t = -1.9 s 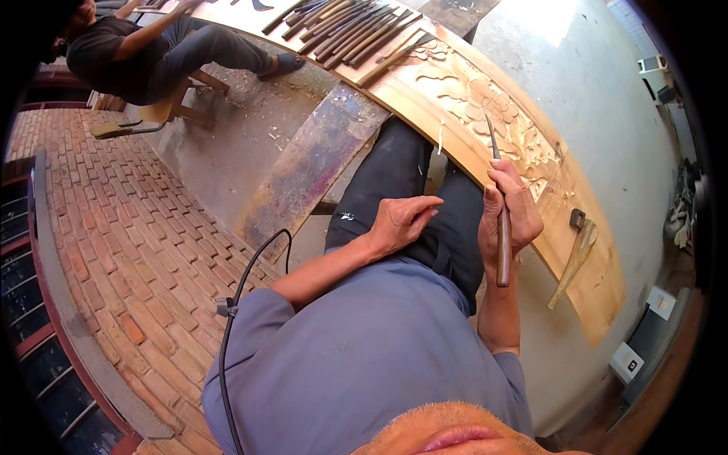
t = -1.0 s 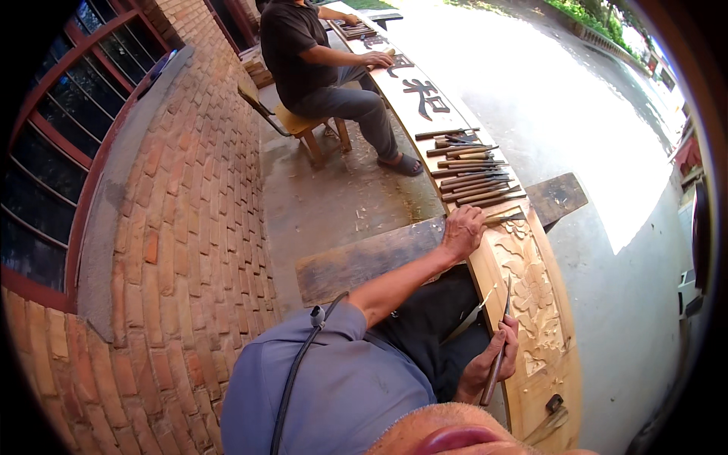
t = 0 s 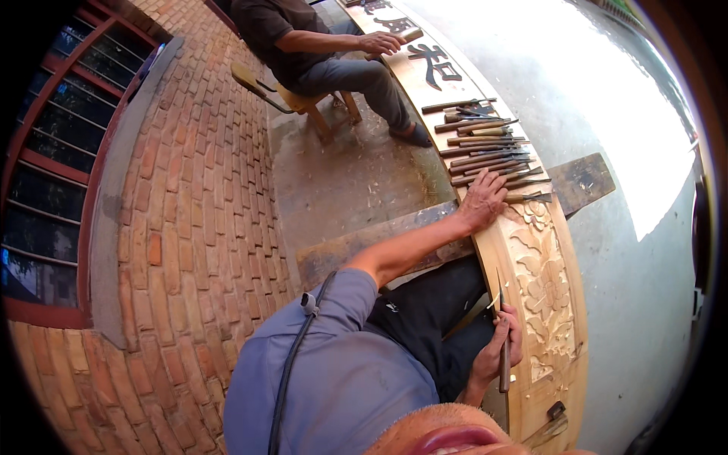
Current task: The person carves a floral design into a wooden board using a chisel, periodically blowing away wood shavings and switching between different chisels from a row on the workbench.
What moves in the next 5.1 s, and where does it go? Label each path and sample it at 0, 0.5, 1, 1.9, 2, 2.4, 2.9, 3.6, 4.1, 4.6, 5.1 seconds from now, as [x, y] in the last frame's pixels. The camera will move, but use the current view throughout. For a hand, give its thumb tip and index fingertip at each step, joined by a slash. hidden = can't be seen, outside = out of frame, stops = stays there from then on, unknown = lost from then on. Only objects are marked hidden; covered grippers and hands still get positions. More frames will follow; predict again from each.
wooden-handled flat chisel: [504, 336] [496, 345] [496, 348] [476, 310] [473, 310] [491, 298] [510, 297] [504, 358] [561, 451] [559, 448] [561, 444]
left hand: [504, 207]/[505, 192] [425, 247]/[431, 237] [460, 308]/[466, 298] [472, 292]/[486, 281] [470, 291]/[485, 278] [504, 287]/[513, 283] [528, 293]/[535, 289] [520, 341]/[525, 332] [494, 380]/[519, 370] [504, 400]/[525, 399] [526, 413]/[545, 404]
right hand: [506, 319]/[500, 314] [500, 332]/[492, 326] [498, 338]/[491, 327] [472, 350]/[479, 336] [468, 348]/[476, 334] [459, 343]/[466, 339] [464, 342]/[469, 341] [482, 361]/[508, 357] [568, 453]/[565, 451] [566, 450]/[562, 447] [564, 431]/[564, 431]

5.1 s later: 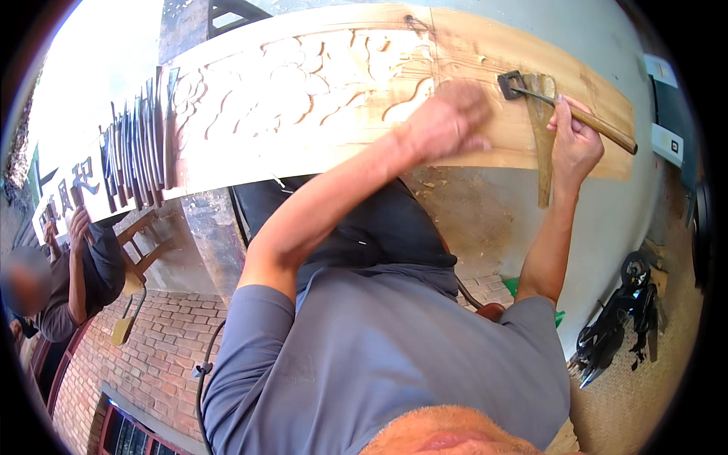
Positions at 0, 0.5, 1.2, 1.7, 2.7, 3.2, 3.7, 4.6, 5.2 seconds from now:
wooden-handled flat chisel: [577, 114] [592, 141] [297, 209] [285, 204] [284, 198] [282, 195] [266, 181] [266, 176] [274, 170]
left hand: [490, 140]/[492, 105] [441, 231]/[436, 214] [233, 249]/[271, 229] [226, 229]/[266, 201] [219, 221]/[257, 198] [203, 221]/[243, 199] [197, 199]/[224, 198] [196, 180]/[252, 168] [175, 181]/[239, 177]
right hand: [559, 98]/[558, 97] [568, 110]/[576, 109] [291, 240]/[298, 216] [287, 248]/[293, 214] [284, 244]/[292, 209] [268, 237]/[267, 209] [255, 219]/[253, 192] [260, 199]/[267, 174] [254, 208]/[267, 183]

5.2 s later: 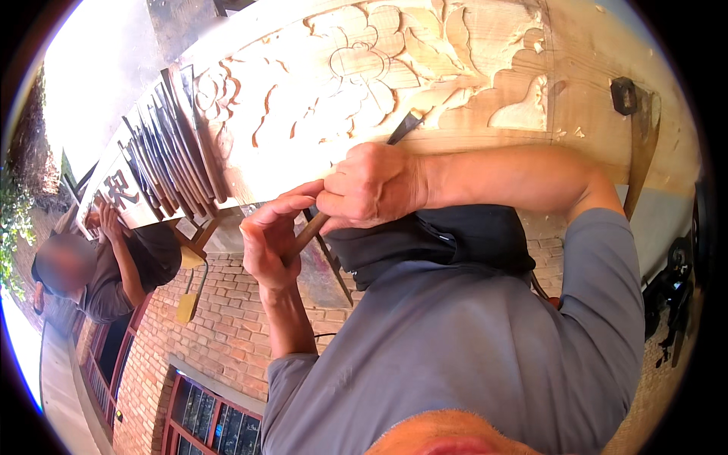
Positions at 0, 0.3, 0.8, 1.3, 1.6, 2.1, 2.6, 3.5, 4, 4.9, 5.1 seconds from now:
wooden-handled flat chisel: [350, 188] [359, 180] [357, 206] [350, 194] [345, 182] [354, 161] [353, 191] [359, 174] [379, 191] [382, 165] [381, 158]
left hand: [230, 227]/[307, 200] [236, 215]/[313, 187] [266, 284]/[315, 227] [241, 248]/[302, 204] [233, 233]/[293, 193] [233, 173]/[297, 164] [260, 241]/[306, 204] [238, 207]/[304, 175] [308, 292]/[340, 206] [327, 249]/[338, 172] [322, 238]/[337, 163]
right hand: [331, 232]/[344, 205] [335, 220]/[346, 195] [351, 260]/[307, 244] [337, 248]/[285, 230] [326, 232]/[307, 208] [319, 200]/[291, 177] [336, 241]/[289, 221] [334, 190]/[295, 174] [368, 235]/[332, 231] [355, 210]/[357, 193] [344, 199]/[358, 179]

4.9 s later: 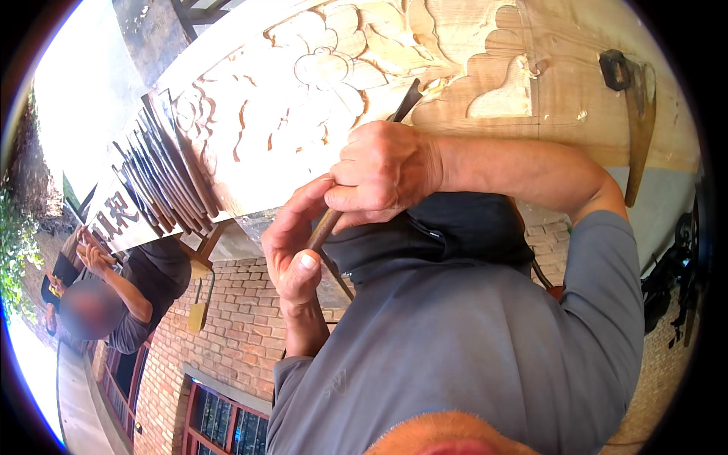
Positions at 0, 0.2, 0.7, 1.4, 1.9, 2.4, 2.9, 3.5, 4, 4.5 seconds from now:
wooden-handled flat chisel: [361, 171] [358, 164] [348, 153] [346, 142] [358, 192] [357, 186] [354, 161] [352, 190] [346, 175] [356, 155]
left hand: [307, 262]/[318, 181] [301, 252]/[316, 172] [301, 232]/[310, 155] [303, 198]/[303, 133] [345, 294]/[320, 201] [317, 273]/[312, 192] [280, 239]/[301, 156] [298, 278]/[307, 198] [276, 249]/[301, 178] [275, 228]/[305, 160]
right hand: [339, 218]/[339, 200] [326, 209]/[338, 187] [318, 207]/[336, 173] [307, 187]/[331, 157] [340, 231]/[339, 215] [343, 233]/[341, 220] [329, 214]/[309, 185] [336, 231]/[292, 241] [322, 219]/[326, 190] [327, 208]/[345, 175]

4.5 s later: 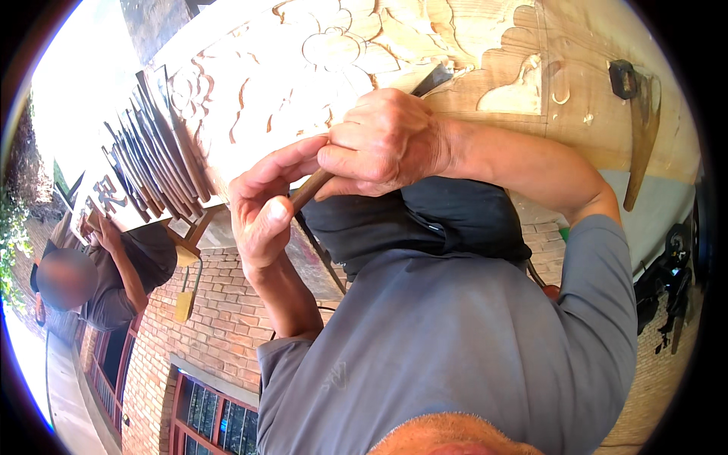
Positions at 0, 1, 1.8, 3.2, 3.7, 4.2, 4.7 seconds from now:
wooden-handled flat chisel: [362, 139] [346, 150] [345, 160] [359, 185] [362, 200] [359, 198] [347, 195]
left hand: [274, 210]/[306, 141] [247, 213]/[297, 146] [255, 229]/[297, 155] [298, 293]/[316, 190] [312, 291]/[331, 210] [300, 284]/[325, 205] [271, 286]/[308, 200]
right hand: [327, 193]/[348, 159] [320, 201]/[301, 182] [327, 215]/[338, 177] [346, 233]/[362, 204] [365, 256]/[366, 221] [362, 252]/[359, 218] [343, 246]/[347, 212]

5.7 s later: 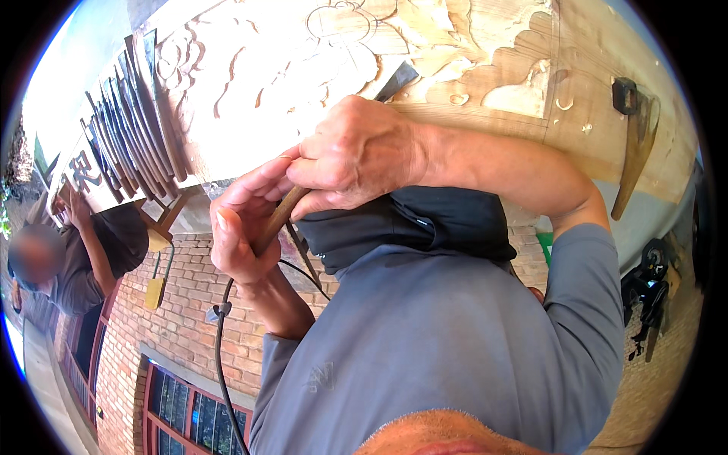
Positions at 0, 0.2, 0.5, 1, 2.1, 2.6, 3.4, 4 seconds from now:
wooden-handled flat chisel: [330, 157] [328, 155] [330, 151] [339, 180] [341, 158] [384, 169] [363, 140] [355, 116]
left hand: [201, 219]/[277, 156] [198, 212]/[277, 153] [213, 199]/[284, 147] [256, 260]/[291, 180] [214, 192]/[272, 174] [276, 243]/[319, 163] [255, 225]/[293, 133] [225, 148]/[278, 115]
right hand: [307, 215]/[324, 175] [305, 213]/[322, 172] [304, 206]/[321, 167] [325, 233]/[343, 196] [305, 195]/[281, 171] [350, 209]/[313, 193] [335, 172]/[324, 162] [317, 141]/[300, 127]

